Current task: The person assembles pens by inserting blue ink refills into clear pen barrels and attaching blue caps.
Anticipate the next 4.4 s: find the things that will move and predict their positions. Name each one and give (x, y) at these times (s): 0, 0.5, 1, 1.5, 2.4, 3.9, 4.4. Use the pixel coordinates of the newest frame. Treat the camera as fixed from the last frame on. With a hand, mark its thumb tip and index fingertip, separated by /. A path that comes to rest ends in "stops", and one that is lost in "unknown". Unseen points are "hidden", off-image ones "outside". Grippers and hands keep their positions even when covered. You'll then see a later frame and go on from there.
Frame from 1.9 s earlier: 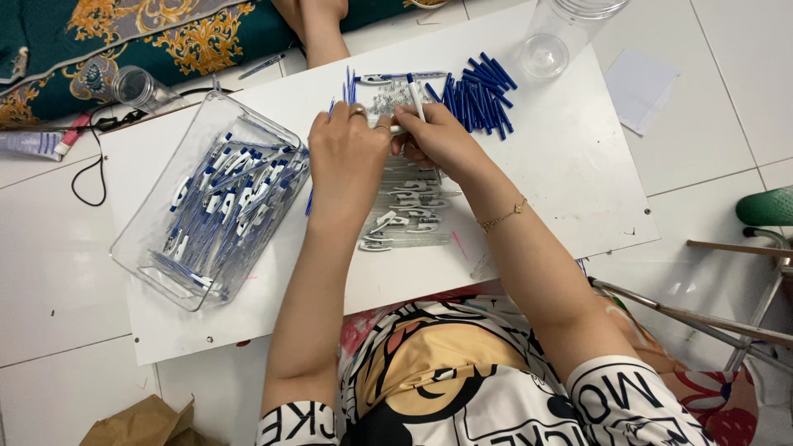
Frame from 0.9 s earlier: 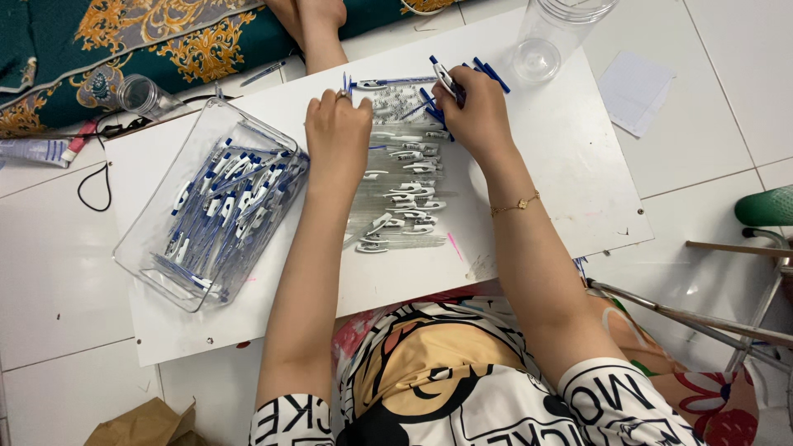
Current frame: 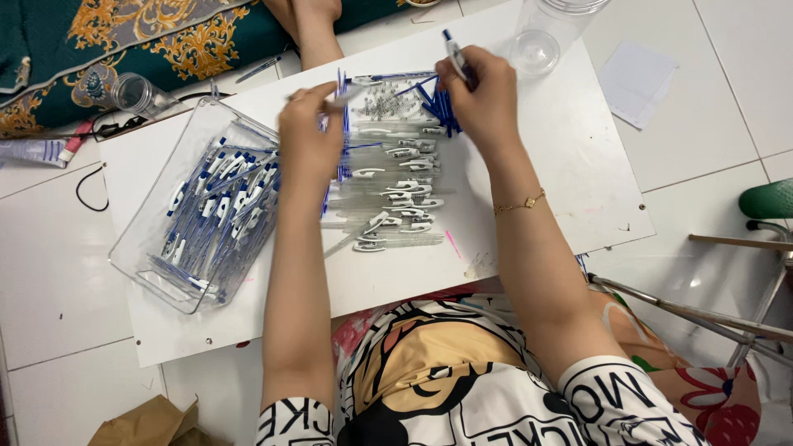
blue and white pen used as a tool: (460, 63) (443, 78) (427, 93) (461, 85) (460, 83) (463, 87) (408, 119)
clear pen barrel with white clip: (339, 98) (222, 189) (345, 181) (349, 177) (348, 178) (348, 178) hidden
clear pen barrel with white clip: hidden hidden hidden hidden hidden (321, 114) (344, 127)
blue pen cap plunger: hidden hidden hidden hidden hidden (311, 84) (333, 84)
left hand: (334, 105)/(337, 82) (244, 195)/(227, 178) (347, 190)/(351, 172) (362, 177)/(357, 155) (246, 188)/(241, 185) (328, 123)/(344, 123) (340, 124)/(358, 132)
right hand: (438, 64)/(444, 83) (321, 204)/(315, 208) (399, 95)/(416, 87) (432, 63)/(477, 102) (434, 66)/(475, 103) (502, 30)/(437, 58) (369, 110)/(379, 125)

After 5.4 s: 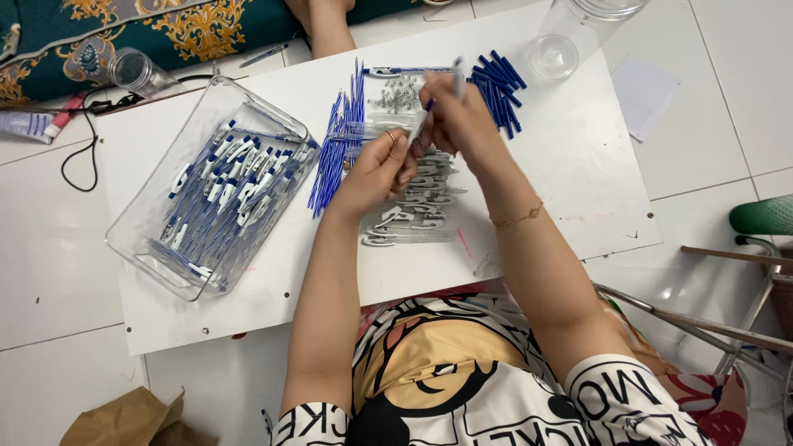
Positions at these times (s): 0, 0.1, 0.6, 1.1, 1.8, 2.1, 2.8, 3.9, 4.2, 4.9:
blue and white pen used as a tool: (457, 82) (438, 102) (506, 79) (452, 100) (444, 132) (461, 70) (497, 73) (491, 78) (501, 74) (468, 74)
clear pen barrel with white clip: (415, 136) (417, 141) (408, 136) (381, 121) (385, 118) (405, 125) (383, 132) (371, 157) (370, 147) (344, 135)
blue pen cap plunger: (430, 105) (430, 103) (433, 91) (387, 74) (394, 71) (421, 83) hidden hidden hidden hidden
thin blue ink refill: hidden hidden hidden hidden hidden hidden hidden (428, 112) (445, 92) (429, 106)
left hand: (408, 139)/(416, 158) (413, 142)/(422, 161) (405, 141)/(420, 153) (376, 121)/(392, 130) (384, 121)/(396, 136) (401, 132)/(414, 144) (382, 128)/(398, 132) (387, 138)/(376, 171) (381, 125)/(377, 158) (348, 111)/(351, 145)
right hand: (423, 75)/(424, 109) (409, 90)/(444, 124) (516, 33)/(468, 80) (411, 89)/(416, 102) (406, 98)/(411, 117) (425, 69)/(409, 90) (495, 82)/(508, 99) (450, 74)/(444, 93) (473, 65)/(468, 76) (454, 81)/(475, 100)

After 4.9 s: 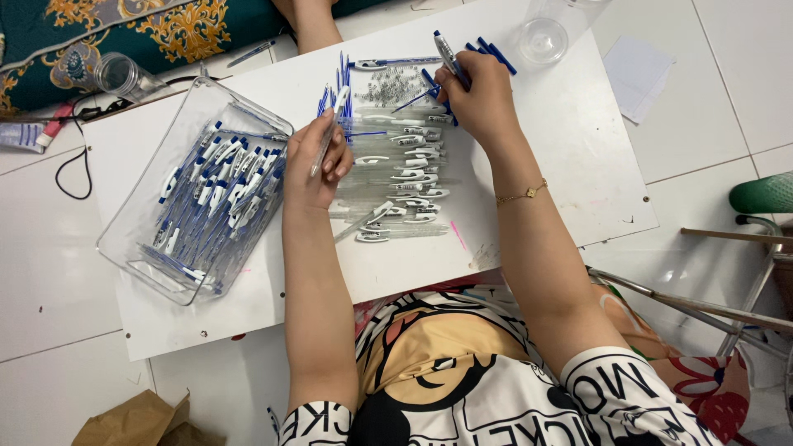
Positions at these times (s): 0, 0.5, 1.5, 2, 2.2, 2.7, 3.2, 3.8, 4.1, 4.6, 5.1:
blue and white pen used as a tool: (454, 64) (378, 153) (464, 55) (459, 59) (453, 58) (443, 70) (432, 79) (435, 82) (453, 85) (404, 125) (406, 126)
clear pen barrel with white clip: (328, 133) (251, 132) (392, 164) (360, 163) (360, 163) (360, 163) (360, 163) (360, 163) (360, 163) hidden hidden
clear pen barrel with white clip: hidden hidden hidden hidden hidden hidden hidden (182, 114) (331, 81) (339, 109) (337, 109)
blue pen cap plunger: hidden hidden hidden hidden hidden hidden hidden hidden (326, 44) (332, 70) (328, 71)
left hand: (331, 108)/(336, 142) (237, 115)/(261, 146) (394, 154)/(369, 155) (269, 148)/(258, 140) (249, 181)/(236, 167) (251, 189)/(239, 185) (251, 177)/(241, 174) (193, 114)/(177, 107) (327, 85)/(350, 81) (335, 111)/(353, 113) (333, 111)/(348, 121)
right hand: (440, 72)/(462, 91) (358, 160)/(360, 152) (466, 55)/(459, 42) (461, 62)/(455, 48) (456, 63)/(450, 52) (449, 71)/(439, 67) (436, 82)/(432, 77) (429, 86)/(432, 84) (458, 46)/(394, 102) (364, 119)/(365, 115) (368, 119)/(370, 118)

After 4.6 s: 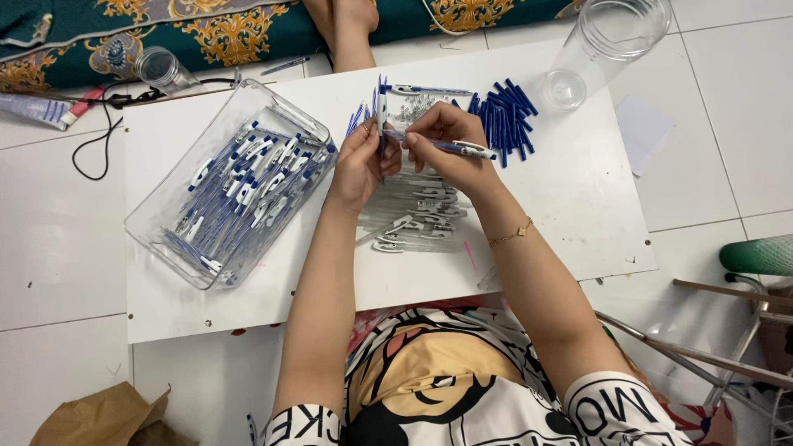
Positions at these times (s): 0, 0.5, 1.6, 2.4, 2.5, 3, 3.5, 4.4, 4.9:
blue and white pen used as a tool: (442, 145) (445, 146) (525, 101) (459, 132) (477, 123) (489, 118) (457, 128) (433, 164) (479, 100)
clear pen barrel with white clip: (382, 124) (382, 123) (389, 132) (416, 162) (419, 161) (399, 143) (388, 143) (393, 140) (411, 153)
blue pen cap plunger: (382, 89) (380, 89) (392, 91) (434, 131) (439, 136) (416, 102) (402, 111) (402, 99) (438, 117)
left hand: (377, 125)/(393, 129) (378, 125)/(390, 136) (388, 133)/(392, 150) (411, 158)/(419, 173) (412, 160)/(418, 176) (397, 145)/(405, 152) (385, 143)/(395, 144) (388, 137)/(400, 140) (405, 152)/(418, 162)
right hand: (407, 135)/(408, 131) (411, 135)/(413, 135) (506, 75)/(487, 116) (423, 117)/(450, 158) (441, 106)/(451, 152) (518, 78)/(451, 119) (423, 117)/(427, 130) (405, 135)/(414, 144) (443, 102)/(434, 120)

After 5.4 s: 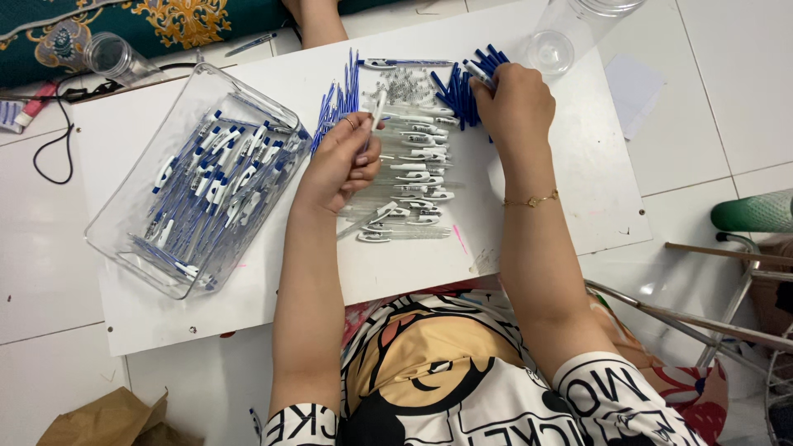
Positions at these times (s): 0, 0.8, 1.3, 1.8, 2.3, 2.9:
blue and white pen used as a tool: (482, 77) (444, 90) (484, 70) (481, 50) (492, 47) (322, 207)
clear pen barrel with white clip: (374, 124) (385, 112) (348, 92) (339, 109) (329, 127) (293, 167)
thin blue ink refill: hidden (414, 108) (421, 93) (427, 82) (429, 85) hidden
left hand: (372, 123)/(377, 130) (374, 118)/(379, 110) (349, 100)/(350, 85) (353, 107)/(358, 113) (328, 133)/(327, 117) (289, 176)/(286, 162)
right hand: (476, 79)/(497, 101) (418, 93)/(416, 108) (463, 52)/(456, 71) (462, 46)/(459, 66) (470, 39)/(463, 65) (332, 181)/(321, 182)

